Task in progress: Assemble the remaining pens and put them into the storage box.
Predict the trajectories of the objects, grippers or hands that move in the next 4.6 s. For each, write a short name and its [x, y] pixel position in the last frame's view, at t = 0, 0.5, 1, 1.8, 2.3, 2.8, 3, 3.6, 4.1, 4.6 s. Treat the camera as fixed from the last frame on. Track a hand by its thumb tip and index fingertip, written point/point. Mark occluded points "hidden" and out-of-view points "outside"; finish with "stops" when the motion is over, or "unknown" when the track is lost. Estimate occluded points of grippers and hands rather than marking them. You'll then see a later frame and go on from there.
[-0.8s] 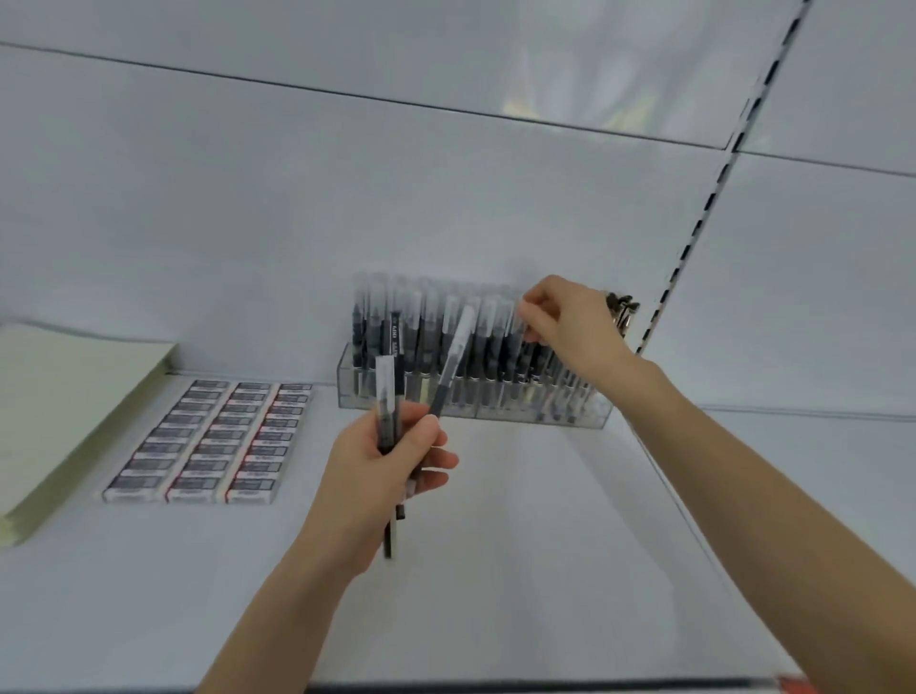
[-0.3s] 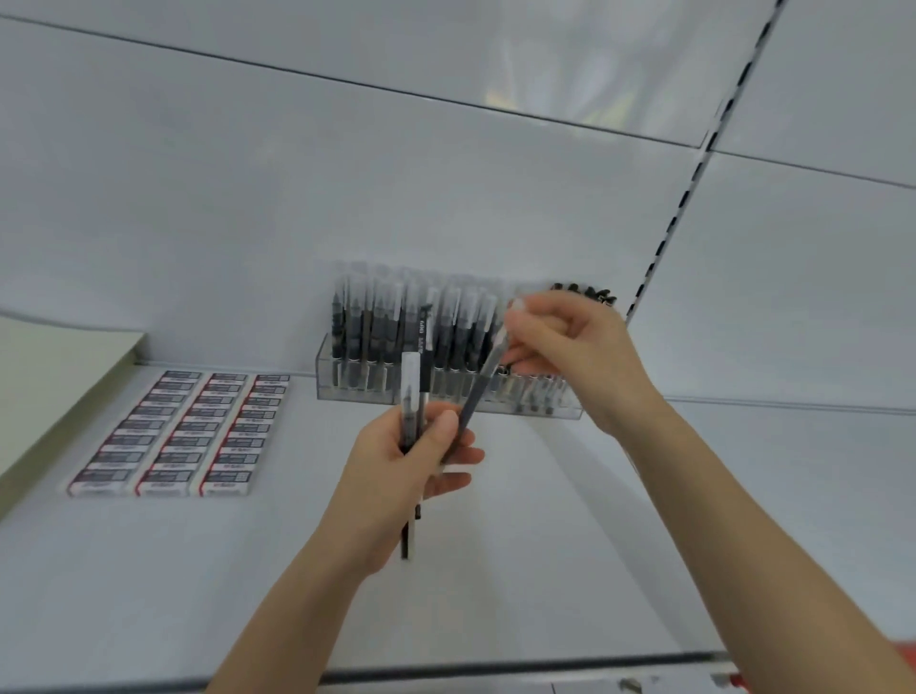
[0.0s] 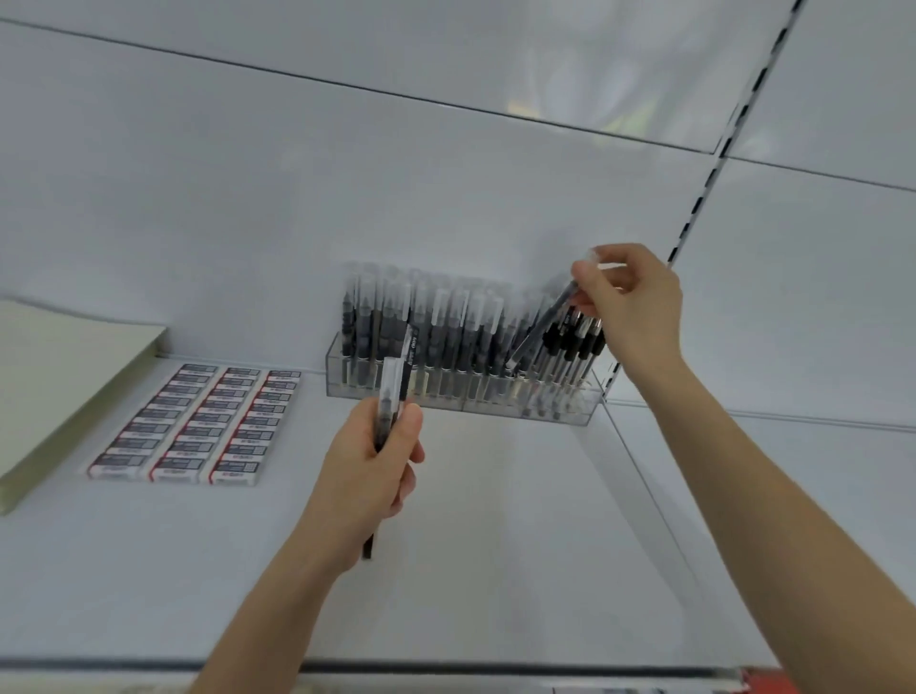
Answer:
gel pen with frosted cap: [548, 315] [529, 348] hidden hidden hidden hidden hidden hidden hidden hidden
black-capped pen with clear barrel: [402, 398] [440, 402] [647, 376] [592, 362] hidden hidden hidden hidden hidden hidden
gel pen with frosted cap: [381, 449] [392, 452] [510, 465] [485, 449] [558, 416] [582, 350] [580, 317] [551, 322] [544, 334] [532, 352]
left hand: [413, 400]/[414, 422] [435, 412]/[444, 405] [552, 426]/[562, 438] [496, 421]/[509, 425] [556, 424]/[559, 420] [481, 468]/[445, 435] [468, 496]/[437, 450] [453, 502]/[435, 448] stops
right hand: [580, 263]/[586, 257] [542, 305]/[552, 297] [695, 332]/[707, 331] [601, 328]/[609, 325] [588, 385]/[594, 372] [623, 304]/[641, 299] [609, 267]/[626, 257] [571, 265]/[575, 251] [565, 268]/[567, 257] [542, 312]/[547, 302]

